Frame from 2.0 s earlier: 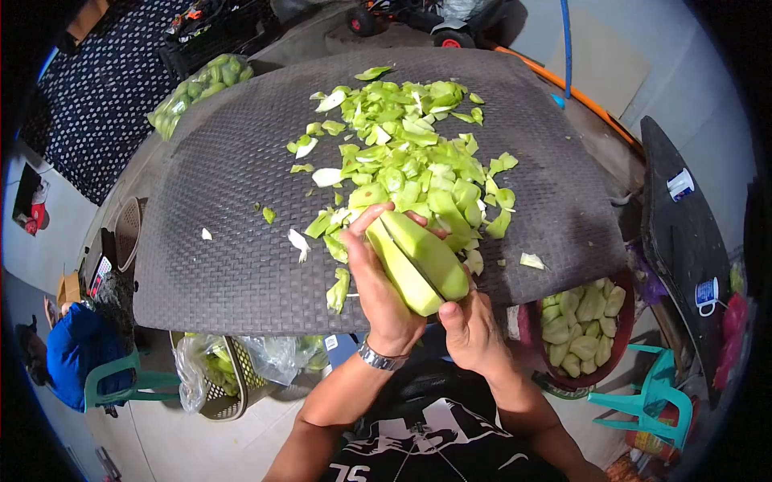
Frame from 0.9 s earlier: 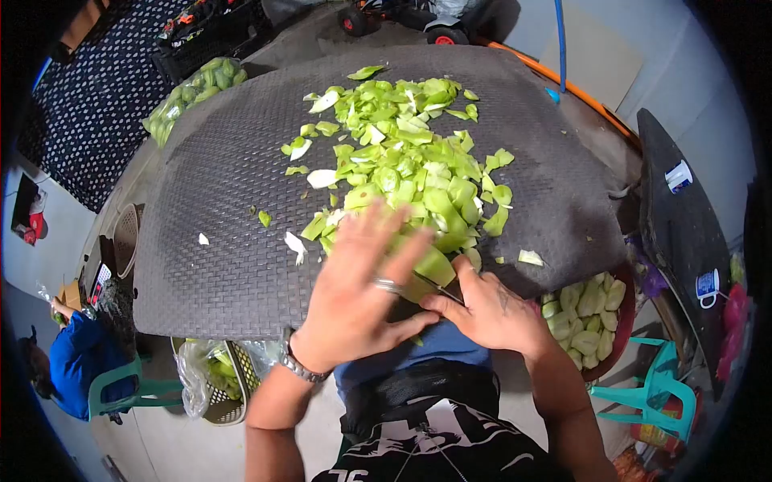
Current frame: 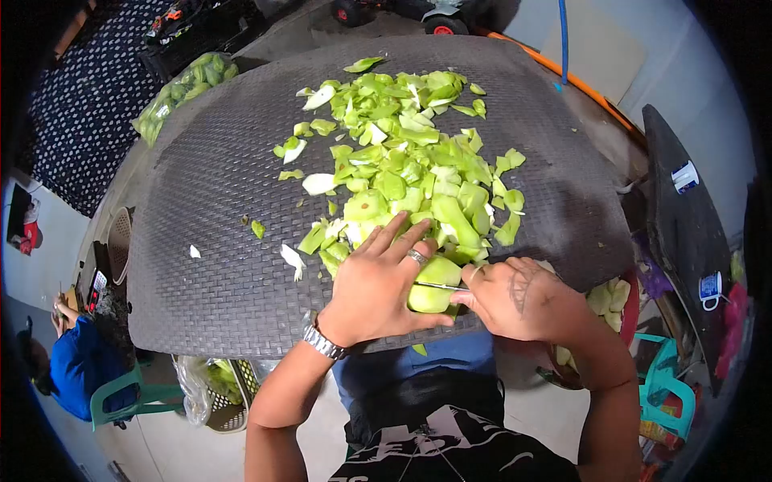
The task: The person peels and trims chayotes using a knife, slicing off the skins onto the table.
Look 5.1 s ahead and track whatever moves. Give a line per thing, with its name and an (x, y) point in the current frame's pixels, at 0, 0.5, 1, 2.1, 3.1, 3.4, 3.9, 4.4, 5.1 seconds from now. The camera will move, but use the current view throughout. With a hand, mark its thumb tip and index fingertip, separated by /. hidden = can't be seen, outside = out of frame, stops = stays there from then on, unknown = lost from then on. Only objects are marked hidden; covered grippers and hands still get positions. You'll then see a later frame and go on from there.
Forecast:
kitchen knife: (449, 288) (448, 288) (461, 260) (413, 345) (510, 259) (505, 264) (459, 330) (460, 333) (452, 332)
peeled chayote half: (427, 299) (425, 294) (403, 296) (428, 300) (401, 291) (392, 284) (387, 277) (393, 278) (408, 294)
left hand: (447, 313)/(428, 249) (453, 294)/(435, 243) (424, 301)/(352, 249) (395, 281)/(423, 267) (349, 257)/(401, 241) (350, 253)/(392, 239) (336, 245)/(379, 227) (349, 242)/(394, 230) (375, 246)/(423, 243)
right hand: (466, 302)/(483, 287) (477, 296)/(474, 278) (478, 278)/(482, 290) (421, 374)/(467, 280) (514, 250)/(506, 245) (507, 280)/(505, 244) (473, 362)/(472, 298) (476, 366)/(470, 309) (464, 372)/(465, 315)

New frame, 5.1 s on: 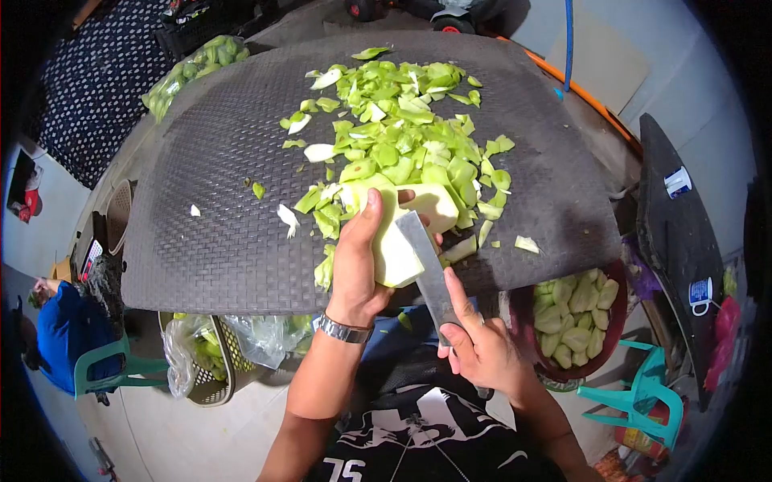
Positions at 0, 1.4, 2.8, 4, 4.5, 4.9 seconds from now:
kitchen knife: (434, 287) (406, 288) (406, 232) (391, 188) (451, 187) (452, 186)
peeled chayote half: (393, 243) (374, 222) (371, 207) (364, 153) (354, 142) (361, 158)
left hand: (365, 192)/(410, 199) (315, 197)/(365, 181) (303, 163)/(357, 167) (312, 112)/(360, 120) (321, 102)/(356, 106) (354, 119)/(369, 128)
right hand: (445, 331)/(447, 269) (432, 330)/(421, 292) (433, 274)/(426, 229) (416, 228)/(408, 183) (466, 219)/(459, 220) (457, 220)/(459, 213)

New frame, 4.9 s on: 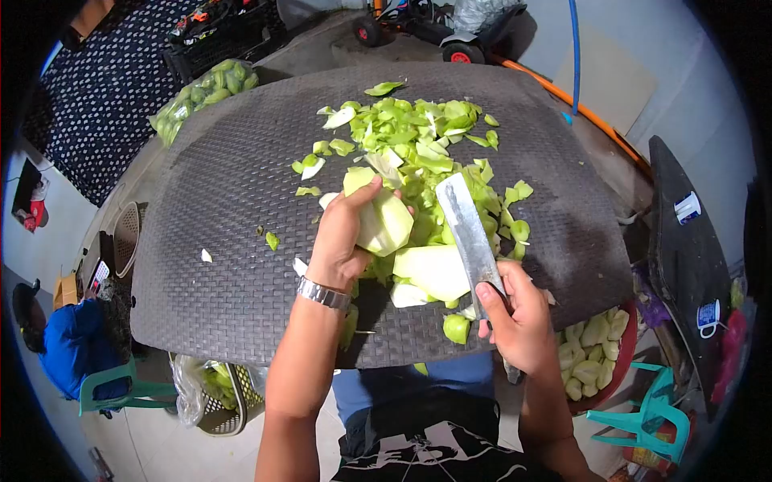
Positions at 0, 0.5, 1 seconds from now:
kitchen knife: (476, 253) (428, 292) (427, 294)
left hand: (374, 178)/(389, 184) (344, 171)/(398, 177) (334, 175)/(386, 179)
right hand: (480, 289)/(482, 280) (446, 333)/(443, 290) (448, 336)/(444, 292)

